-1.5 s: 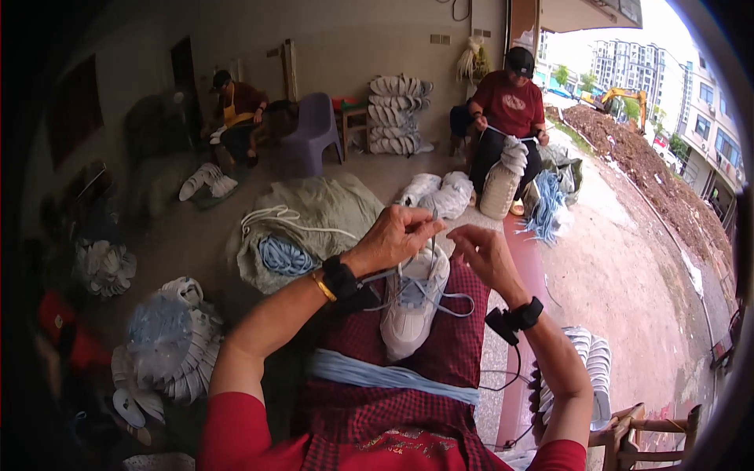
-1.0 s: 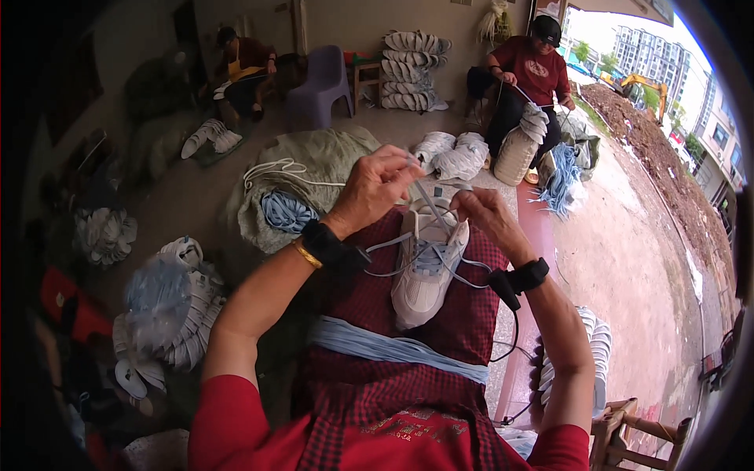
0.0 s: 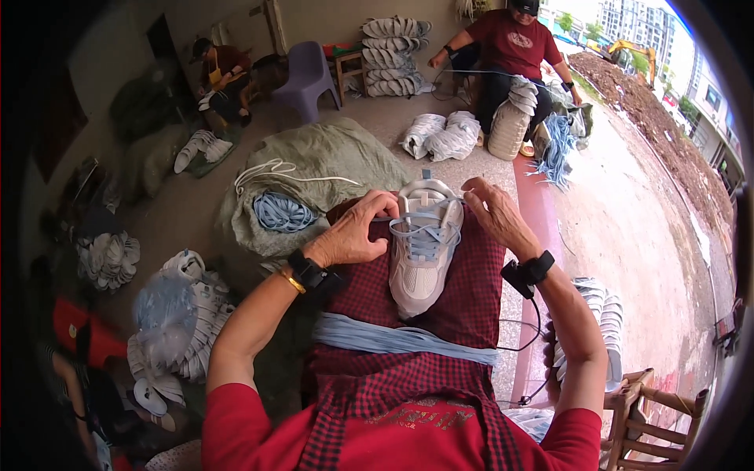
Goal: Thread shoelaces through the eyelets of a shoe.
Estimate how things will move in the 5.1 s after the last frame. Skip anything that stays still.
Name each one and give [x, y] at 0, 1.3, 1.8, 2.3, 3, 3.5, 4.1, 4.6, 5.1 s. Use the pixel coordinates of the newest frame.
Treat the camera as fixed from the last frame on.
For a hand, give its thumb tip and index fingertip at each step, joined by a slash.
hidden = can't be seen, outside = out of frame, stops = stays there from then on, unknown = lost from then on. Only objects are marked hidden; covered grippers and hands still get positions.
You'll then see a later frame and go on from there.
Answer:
left hand: [382, 235]/[396, 213] [402, 207]/[404, 199] [393, 214]/[391, 210] [359, 213]/[360, 216] [379, 226]/[385, 213] [364, 219]/[369, 216] stops
right hand: [471, 197]/[470, 189] [431, 223]/[424, 211] [523, 195]/[530, 194] [529, 221]/[528, 219] [469, 238]/[465, 220] [459, 229]/[461, 220] stops

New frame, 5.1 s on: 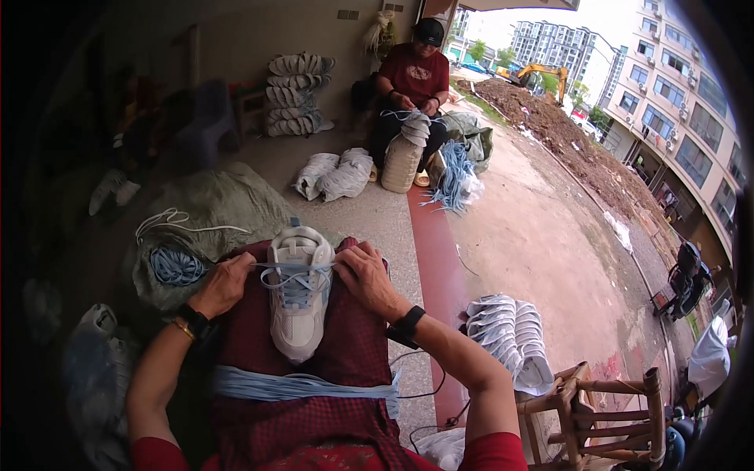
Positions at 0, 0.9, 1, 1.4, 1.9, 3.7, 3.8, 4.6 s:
left hand: [246, 267]/[250, 265] [247, 266]/[251, 266] [247, 266]/[251, 265] [250, 268]/[253, 266] [247, 268]/[251, 266] [252, 263]/[257, 261] [250, 264]/[256, 262] [245, 258]/[235, 223]
right hand: [337, 269]/[338, 262] [338, 270]/[338, 264] [338, 269]/[337, 263] [341, 269]/[341, 263] [338, 268]/[338, 263] [346, 266]/[347, 262] [343, 267]/[345, 262] [356, 263]/[357, 263]

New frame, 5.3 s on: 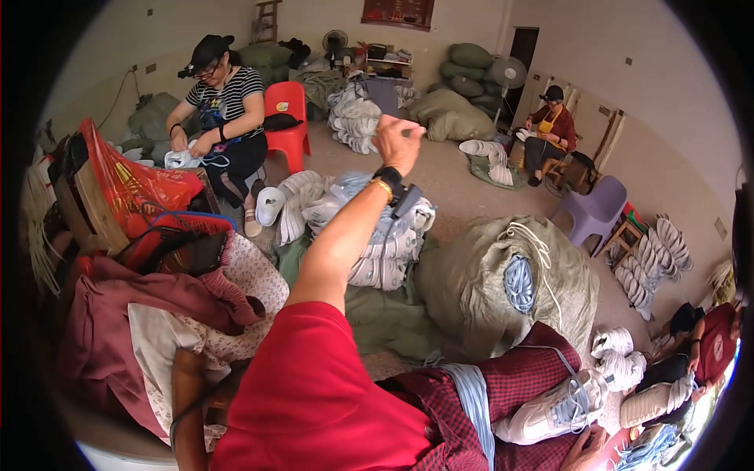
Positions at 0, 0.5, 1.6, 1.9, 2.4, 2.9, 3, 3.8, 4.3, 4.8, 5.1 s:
light blue shoelace: [574, 403] [579, 399] [570, 406] [570, 409] [567, 404] [566, 403] [567, 404] [567, 404] [555, 402] [567, 415] [566, 408]
left hand: [423, 131]/[416, 128] [365, 127]/[358, 125] [526, 166]/[518, 143] [536, 168]/[527, 148] [486, 163]/[484, 167] [547, 235]/[542, 237] [546, 222]/[541, 218] [541, 227]/[536, 225] [471, 156]/[484, 170] [465, 189]/[475, 203] [485, 220]/[494, 237]

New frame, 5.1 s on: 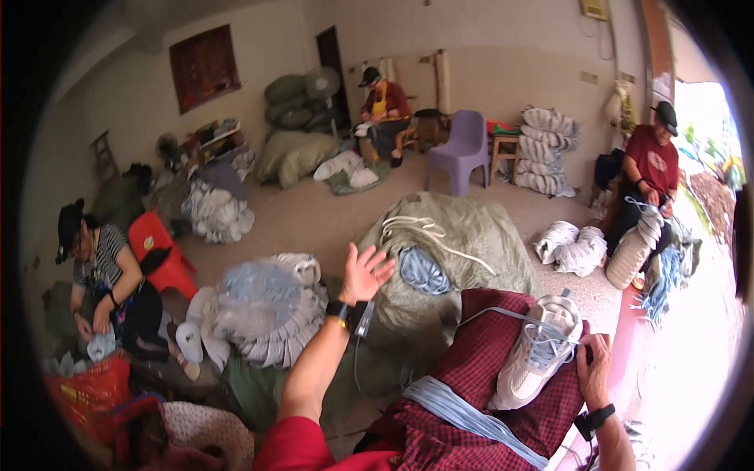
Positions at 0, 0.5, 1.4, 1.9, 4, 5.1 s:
left hand: [350, 244]/[372, 249] [526, 324]/[551, 320] [541, 458]/[565, 453] [449, 342]/[448, 338] [513, 311]/[515, 305] [430, 251]/[433, 247]
right hand: [581, 349]/[583, 347] [577, 346]/[579, 346] [579, 343]/[581, 342] [583, 345]/[585, 345] [596, 338]/[598, 335] [649, 340]/[649, 338]

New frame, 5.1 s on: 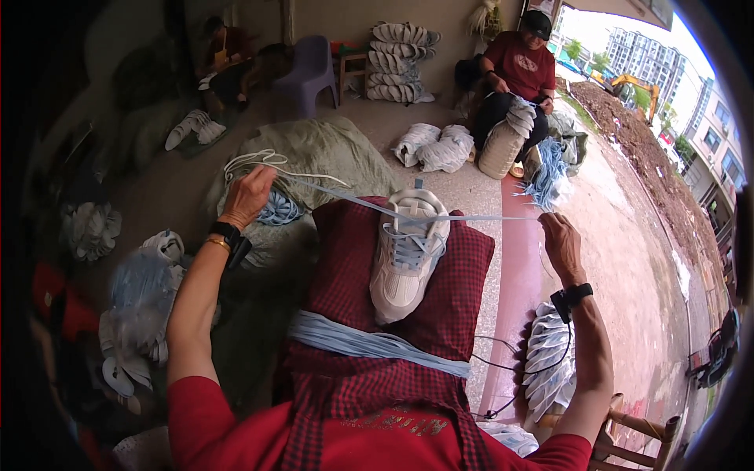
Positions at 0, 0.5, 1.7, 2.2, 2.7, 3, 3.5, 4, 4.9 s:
left hand: [271, 177]/[273, 172] [296, 174]/[302, 167] [425, 221]/[439, 218] [421, 221]/[428, 220] [347, 181]/[351, 181] [354, 192]/[360, 189] [382, 209]/[384, 205] [385, 207]/[387, 204] [386, 220]/[388, 214]
right hand: [544, 223]/[543, 221] [544, 231]/[543, 221] [450, 233]/[452, 217] [436, 230]/[439, 214] [445, 219]/[438, 213] [455, 240]/[448, 227] [459, 250]/[452, 234] [446, 207]/[427, 204] [413, 218]/[409, 202]

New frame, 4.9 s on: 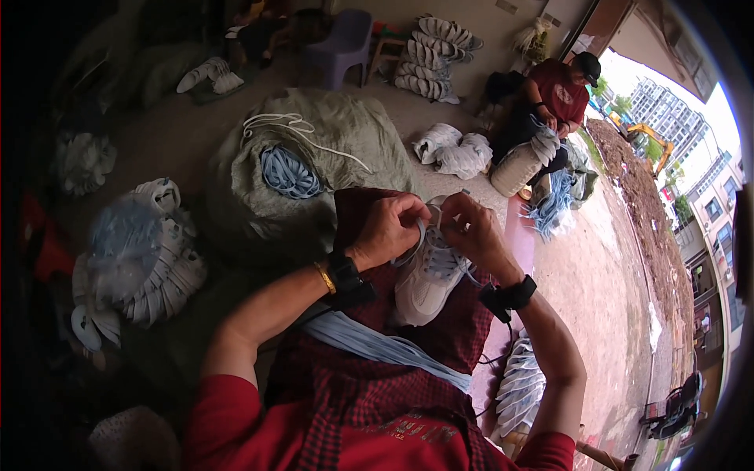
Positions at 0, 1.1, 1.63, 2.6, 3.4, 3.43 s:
white sneaker upper with blue tongue tab: [431, 268] [433, 262] [427, 268] [521, 199] [538, 229] [535, 227]
light blue shoelace: [442, 256] [443, 246] [422, 247] [543, 205] [562, 229] [561, 228]
stack of unlaced white sneaker uppers: hidden hidden hidden [436, 265] [431, 242] [429, 239]
left hand: [420, 223]/[424, 218] [396, 208]/[400, 202] [371, 222]/[389, 196] [409, 191]/[412, 194] [440, 171]/[442, 158] [434, 168]/[436, 151]
right hand: [448, 228]/[448, 210] [492, 234]/[489, 227] [437, 222]/[441, 215] [537, 195]/[533, 182] [571, 221]/[552, 208] [570, 220]/[551, 206]

